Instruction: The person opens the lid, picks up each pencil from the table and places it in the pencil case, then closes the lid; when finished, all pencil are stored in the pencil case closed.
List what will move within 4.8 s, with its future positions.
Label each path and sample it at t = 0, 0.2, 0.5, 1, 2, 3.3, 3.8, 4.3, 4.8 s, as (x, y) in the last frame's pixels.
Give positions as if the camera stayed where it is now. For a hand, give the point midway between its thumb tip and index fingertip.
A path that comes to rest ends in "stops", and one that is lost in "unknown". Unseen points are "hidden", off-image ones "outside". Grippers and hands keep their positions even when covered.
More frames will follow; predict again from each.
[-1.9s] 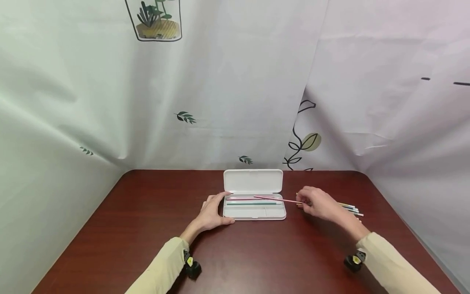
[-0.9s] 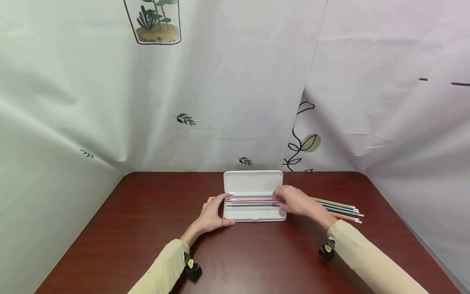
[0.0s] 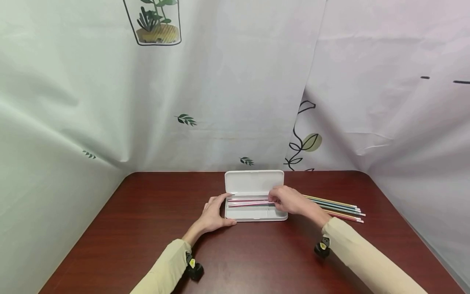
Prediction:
red pencil: (333, 216) (333, 216) (333, 216) (333, 216) (333, 216) (324, 210) (304, 203) (285, 201) (274, 199)
right hand: (272, 205) (272, 205) (271, 203) (304, 199) (348, 223) (345, 220) (327, 212) (305, 205) (294, 203)

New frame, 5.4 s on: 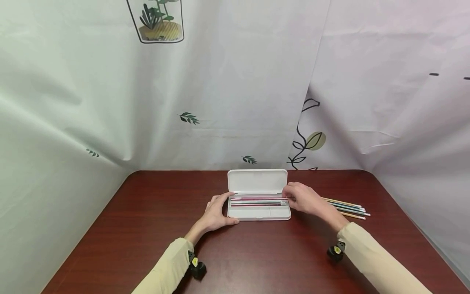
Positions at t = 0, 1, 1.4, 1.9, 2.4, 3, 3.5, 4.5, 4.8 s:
right hand: (286, 202) (275, 201) (274, 201) (305, 199) (343, 216) (355, 221) (355, 222) (354, 222) (350, 219)

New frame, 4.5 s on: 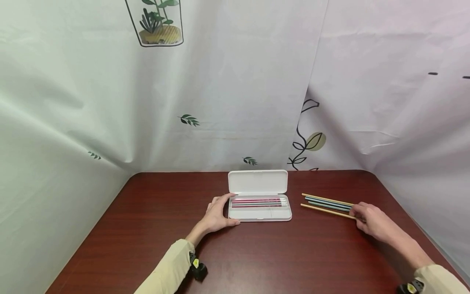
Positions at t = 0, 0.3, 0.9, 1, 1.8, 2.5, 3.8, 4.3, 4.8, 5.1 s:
yellow pencil: (331, 212) (327, 209) (315, 205) (310, 205) (280, 201) (262, 201) (258, 206) stops
right hand: (355, 222) (351, 219) (336, 214) (332, 213) (302, 207) (286, 204) (276, 206) (289, 203) (330, 206) (347, 214)

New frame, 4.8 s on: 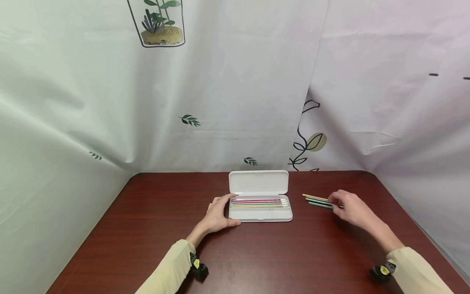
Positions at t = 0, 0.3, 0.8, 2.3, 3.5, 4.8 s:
green pencil: (339, 209) (339, 209) (339, 209) (338, 210) (327, 206) (283, 201)
right hand: (331, 207) (348, 214) (359, 218) (361, 219) (348, 216) (304, 205)

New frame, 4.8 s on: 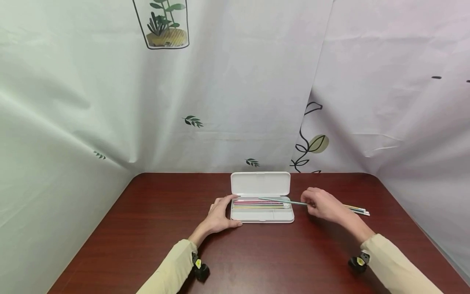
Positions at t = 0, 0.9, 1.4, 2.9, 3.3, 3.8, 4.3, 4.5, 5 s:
green pencil: (285, 202) (263, 203) (260, 205) stops
right hand: (306, 207) (285, 205) (279, 205) (340, 211) (355, 216) (358, 216) (359, 218) stops

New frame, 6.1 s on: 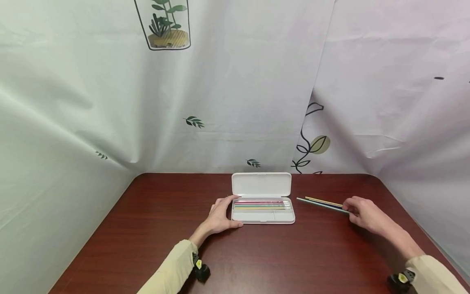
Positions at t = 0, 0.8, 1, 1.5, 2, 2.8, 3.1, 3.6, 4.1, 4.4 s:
green pencil: (326, 207) (306, 201) (301, 201) (287, 200) (274, 199) (262, 200) (260, 203) stops
right hand: (348, 215) (328, 209) (322, 208) (308, 205) (295, 204) (283, 203) (280, 203) (279, 204) (307, 199) (335, 206)

